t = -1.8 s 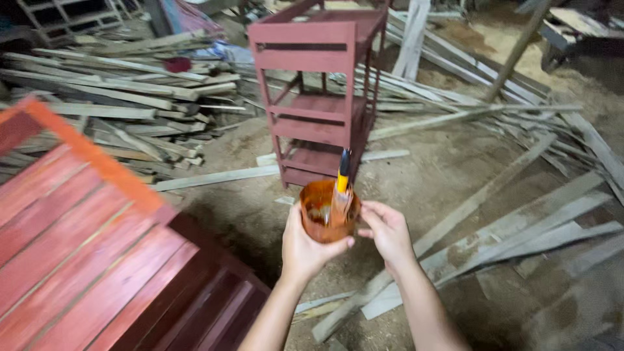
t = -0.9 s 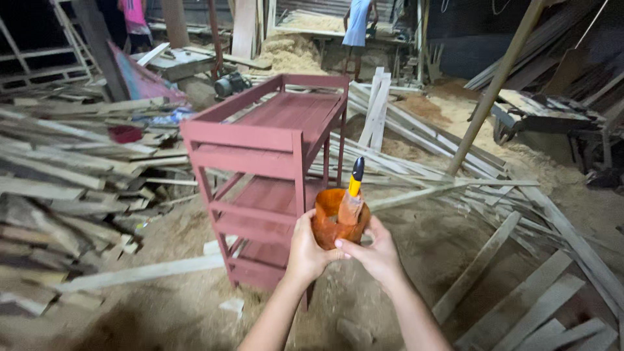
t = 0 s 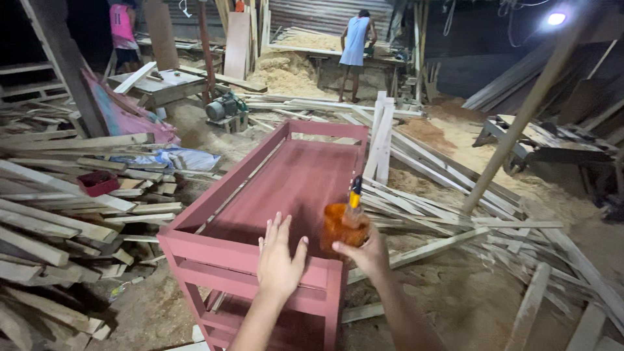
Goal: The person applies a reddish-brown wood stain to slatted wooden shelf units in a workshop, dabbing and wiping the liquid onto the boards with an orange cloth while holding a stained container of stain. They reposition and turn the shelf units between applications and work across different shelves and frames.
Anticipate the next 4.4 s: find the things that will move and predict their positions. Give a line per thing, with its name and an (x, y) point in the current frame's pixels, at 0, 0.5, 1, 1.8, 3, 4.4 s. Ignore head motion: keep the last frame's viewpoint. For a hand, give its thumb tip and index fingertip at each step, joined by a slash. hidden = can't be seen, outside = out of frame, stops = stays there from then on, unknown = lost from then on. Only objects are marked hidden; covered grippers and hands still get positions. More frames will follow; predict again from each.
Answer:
orange stain container with paintbrush: (345, 227) (328, 234) (323, 236) (318, 239) stops
left hand: (305, 240)/(287, 215) (287, 252)/(277, 231) (284, 282)/(271, 259) (289, 306)/(273, 281) outside unknown
right hand: (337, 245)/(351, 222) (328, 244)/(337, 225) (321, 253)/(331, 226) (329, 244)/(347, 215) outside outside

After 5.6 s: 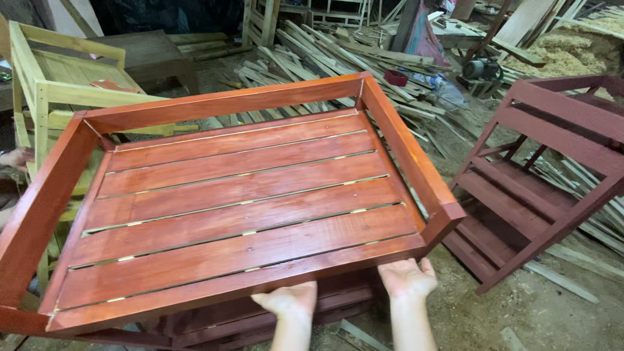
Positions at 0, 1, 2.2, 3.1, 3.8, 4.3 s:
glossy reddish-brown slatted shelf unit: (244, 219) (245, 219) (267, 194) (263, 192) (293, 171) (254, 163)
left hand: (252, 278)/(270, 251) (249, 277)/(271, 240) (115, 267)/(97, 263) (53, 171)/(84, 179) (132, 96)/(156, 112) (53, 80)/(99, 96)
right hand: (425, 258)/(404, 232) (458, 266)/(410, 240) (176, 275)/(162, 263) (92, 166)/(90, 179) (144, 107)/(136, 122) (95, 81)/(108, 86)

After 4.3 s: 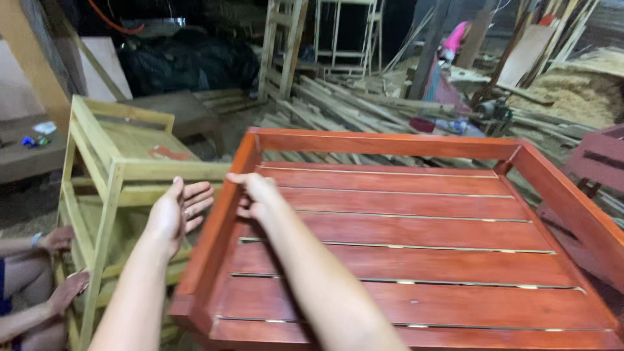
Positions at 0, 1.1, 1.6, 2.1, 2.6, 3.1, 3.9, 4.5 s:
glossy reddish-brown slatted shelf unit: (390, 249) (337, 266) (337, 266) (339, 274) (343, 270) (347, 278) (335, 308) (332, 297)
left hand: (186, 174)/(217, 182) (429, 277)/(408, 249) (513, 276)/(504, 267) (535, 300)/(515, 277) (420, 325)/(411, 296) (421, 338)/(416, 305) outside/(425, 348) outside/(432, 346)
right hand: (222, 171)/(230, 173) (584, 288)/(605, 274) (572, 290)/(535, 289) (566, 281)/(527, 278) (586, 294)/(547, 292) (611, 317)/(588, 303) outside outside

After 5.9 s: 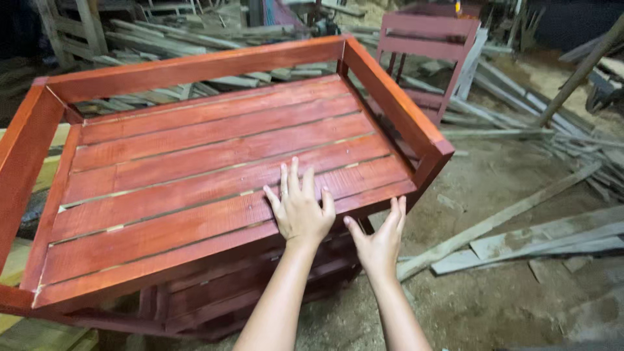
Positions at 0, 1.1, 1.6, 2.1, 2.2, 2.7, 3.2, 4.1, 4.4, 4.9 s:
glossy reddish-brown slatted shelf unit: (229, 190) (254, 170) stops
small gray slatted wooden stool: hidden outside outside outside outside outside outside (521, 267) (494, 206) (443, 136)
left hand: (324, 191)/(310, 168) (257, 282)/(257, 259) outside outside outside outside (284, 339)/outside (452, 204)/(463, 219) (430, 157)/(427, 176) (381, 117)/(379, 139)
right hand: (347, 221)/(397, 198) (294, 292)/(311, 248) outside/(264, 313) outside/(240, 344) outside/(240, 348) outside outside (574, 295)/(602, 299) (533, 228)/(550, 225) (470, 147)/(471, 141)

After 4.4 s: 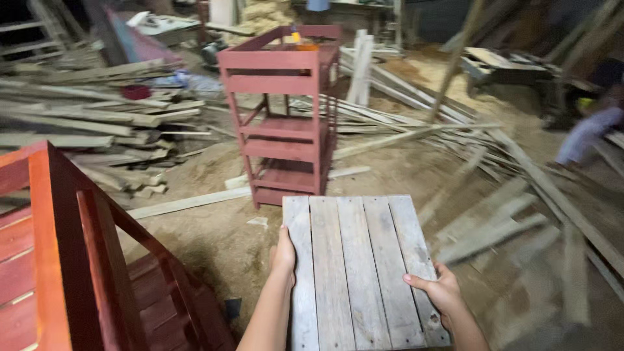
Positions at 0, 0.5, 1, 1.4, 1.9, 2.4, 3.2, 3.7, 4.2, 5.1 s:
small gray slatted wooden stool: (359, 271) (304, 186) (219, 158) (178, 154) (149, 153) (110, 177) (90, 246) (96, 237) (70, 206) (70, 206)
left hand: (284, 223)/(294, 239) (231, 176)/(242, 197) (157, 164)/(158, 190) (113, 169)/(124, 199) (93, 185)/(104, 199) (83, 210)/(74, 229) (83, 278)/(84, 297) (115, 266)/(94, 287) (94, 203)/(59, 218) (88, 171)/(43, 176)
right hand: (407, 278)/(425, 264) (339, 187)/(344, 176) (251, 158)/(251, 151) (208, 144)/(204, 140) (173, 139)/(168, 133) (135, 162)/(129, 157) (99, 224)/(82, 217) (111, 221)/(96, 214) (96, 194)/(83, 179) (76, 174)/(52, 157)

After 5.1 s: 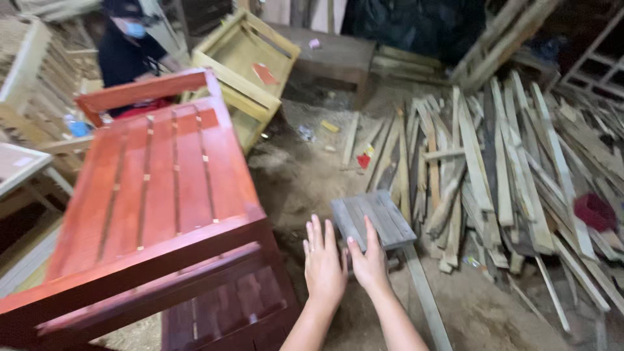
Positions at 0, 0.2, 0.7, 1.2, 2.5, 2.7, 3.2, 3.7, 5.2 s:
glossy reddish-brown slatted shelf unit: (161, 224) (161, 224) (161, 224) (165, 232) (325, 188) (340, 187) (362, 183) (364, 183) (490, 275)
left hand: (346, 248)/(327, 219) (320, 273)/(321, 246) (224, 292)/(223, 285) (210, 296)/(196, 283) (354, 237)/(340, 227) (375, 233)/(363, 227) (402, 235)/(397, 237) (401, 238)/(394, 245) outside
right hand: (351, 236)/(367, 212) (332, 234)/(344, 212) (284, 258)/(284, 250) (268, 264)/(278, 267) (405, 214)/(399, 209) (421, 217)/(414, 213) (443, 227)/(434, 223) (441, 231)/(431, 229) unknown

